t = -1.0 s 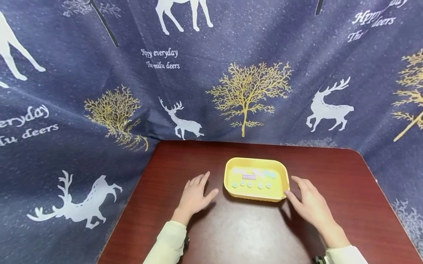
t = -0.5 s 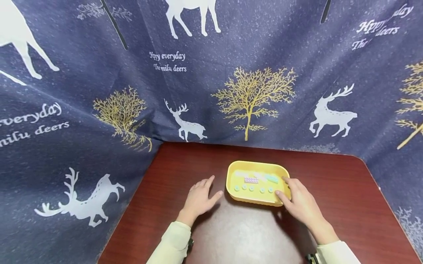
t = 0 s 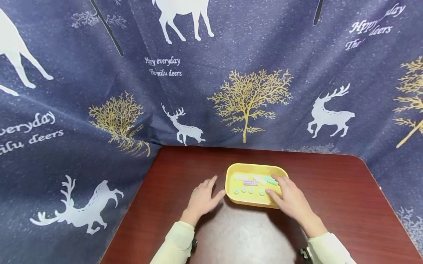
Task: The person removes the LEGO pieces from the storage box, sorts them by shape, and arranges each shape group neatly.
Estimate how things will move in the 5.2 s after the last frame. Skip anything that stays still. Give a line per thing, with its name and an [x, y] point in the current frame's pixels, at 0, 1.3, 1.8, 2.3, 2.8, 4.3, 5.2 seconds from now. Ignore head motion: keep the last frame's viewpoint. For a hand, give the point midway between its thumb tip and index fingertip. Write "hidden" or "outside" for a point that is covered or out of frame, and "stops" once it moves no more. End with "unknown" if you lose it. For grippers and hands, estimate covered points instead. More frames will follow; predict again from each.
left hand: [220, 184] [224, 175] [227, 173] stops
right hand: [270, 184] [245, 175] [240, 174] [238, 175] [237, 176] [239, 180] [241, 182]

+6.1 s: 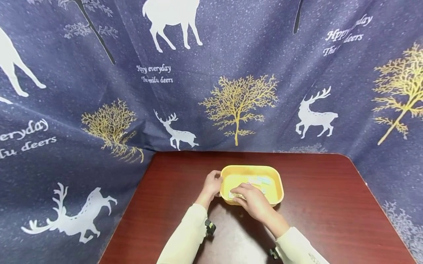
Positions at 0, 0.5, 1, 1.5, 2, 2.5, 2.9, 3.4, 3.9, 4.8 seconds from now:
cream rectangular LEGO brick: [236, 197] [233, 205] [233, 211] [231, 217] stops
right hand: [231, 197] [228, 207] [228, 213] [227, 218] [228, 221] [229, 222] [229, 222] [228, 220] [233, 211] [243, 187]

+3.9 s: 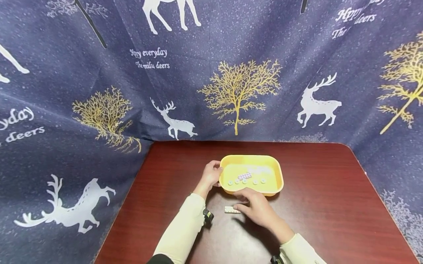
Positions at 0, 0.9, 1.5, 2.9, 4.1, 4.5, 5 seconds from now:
purple rectangular LEGO brick: [245, 177] [245, 177] [245, 177] [244, 176] [248, 173] [252, 175] [255, 180]
right hand: [233, 202] [243, 178] [242, 176] [239, 178] [243, 175] [245, 175] [248, 181]

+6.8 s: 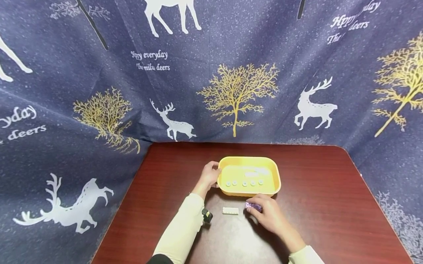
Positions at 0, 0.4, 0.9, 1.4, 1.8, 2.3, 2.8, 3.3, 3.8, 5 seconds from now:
right hand: [247, 206] [247, 211] [247, 212] [247, 213] [246, 212] [248, 202] [250, 185] [250, 177] [249, 176] [246, 177]

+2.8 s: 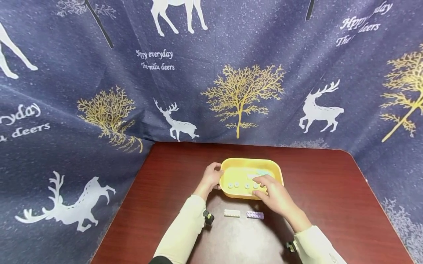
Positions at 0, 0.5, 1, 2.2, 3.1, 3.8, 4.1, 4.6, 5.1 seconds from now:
pale yellow rectangular LEGO brick: [254, 177] [254, 177] [254, 177] [252, 177] [254, 176] [259, 176] [262, 179] [270, 185] [275, 192]
right hand: [253, 187] [253, 180] [252, 179] [248, 179] [249, 177] [253, 177] [257, 179] [264, 185] [268, 192]

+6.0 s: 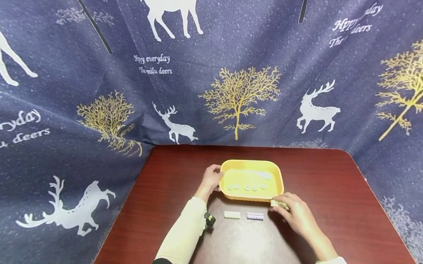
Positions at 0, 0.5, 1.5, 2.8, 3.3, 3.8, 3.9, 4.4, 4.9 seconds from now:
pale yellow rectangular LEGO brick: [279, 205] [284, 214] [277, 217] stops
right hand: [274, 204] [277, 214] [271, 218] [271, 217] [273, 203] [269, 189] [268, 187] [266, 181] [262, 177]

